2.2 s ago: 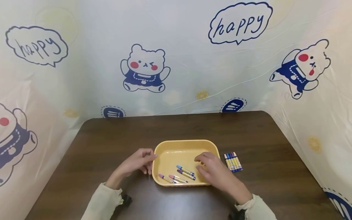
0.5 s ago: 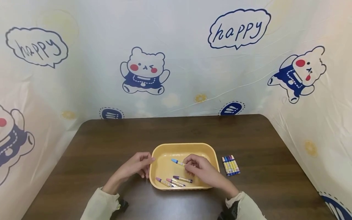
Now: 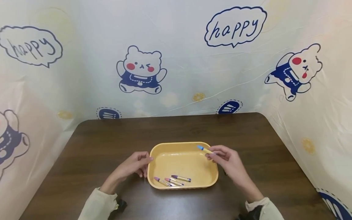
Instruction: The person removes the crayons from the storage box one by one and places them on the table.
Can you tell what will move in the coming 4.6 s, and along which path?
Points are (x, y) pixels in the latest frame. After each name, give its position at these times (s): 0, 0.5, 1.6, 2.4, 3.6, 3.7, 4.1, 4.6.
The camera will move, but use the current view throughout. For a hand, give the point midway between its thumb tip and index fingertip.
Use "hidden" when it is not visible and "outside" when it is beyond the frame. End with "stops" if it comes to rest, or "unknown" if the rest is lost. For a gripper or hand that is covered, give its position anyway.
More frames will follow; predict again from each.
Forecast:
light blue crayon: (206, 150) (241, 156) (237, 162) hidden (236, 162) stops
right hand: (204, 152) (240, 159) (234, 162) (220, 153) (177, 178) (177, 177) (177, 177) (176, 172)

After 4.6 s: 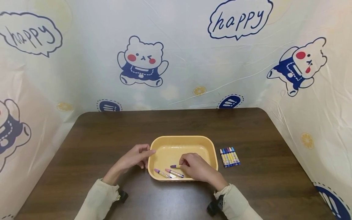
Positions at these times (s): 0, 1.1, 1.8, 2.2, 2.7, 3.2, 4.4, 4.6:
dark purple crayon: (179, 167) (200, 146) (234, 147) (239, 155) stops
right hand: (176, 166) (195, 149) (229, 148) (234, 154) (235, 154) (234, 155) (223, 149) (205, 151)

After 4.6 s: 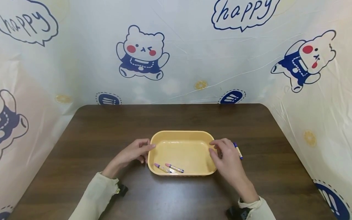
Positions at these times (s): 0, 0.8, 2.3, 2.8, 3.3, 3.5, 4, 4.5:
pink crayon: (175, 167) (174, 167) (181, 149) (187, 143) (210, 139) (227, 138) (242, 144) (242, 148)
right hand: (206, 148) (169, 169) (176, 151) (182, 145) (205, 141) (221, 140) (238, 145) (238, 149)

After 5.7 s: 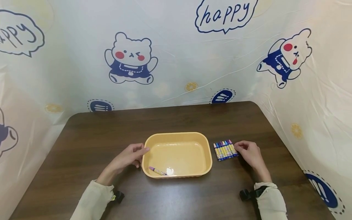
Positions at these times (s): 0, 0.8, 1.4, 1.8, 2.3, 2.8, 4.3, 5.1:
lilac crayon: (158, 171) (158, 171) (158, 171) (158, 171) (156, 171) (158, 172) (173, 153) (194, 136)
right hand: (231, 146) (223, 138) (187, 136) (157, 153) (150, 173) (155, 173) (170, 154) (192, 138)

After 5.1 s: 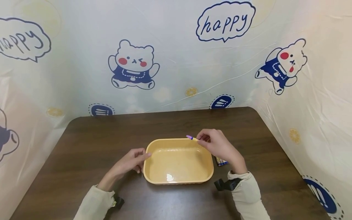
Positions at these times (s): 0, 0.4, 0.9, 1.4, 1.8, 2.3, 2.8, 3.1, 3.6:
lilac crayon: (195, 140) (210, 135) (234, 145) (235, 151) stops
right hand: (192, 142) (207, 138) (230, 147) (232, 151) (233, 150) (235, 150) (236, 150) stops

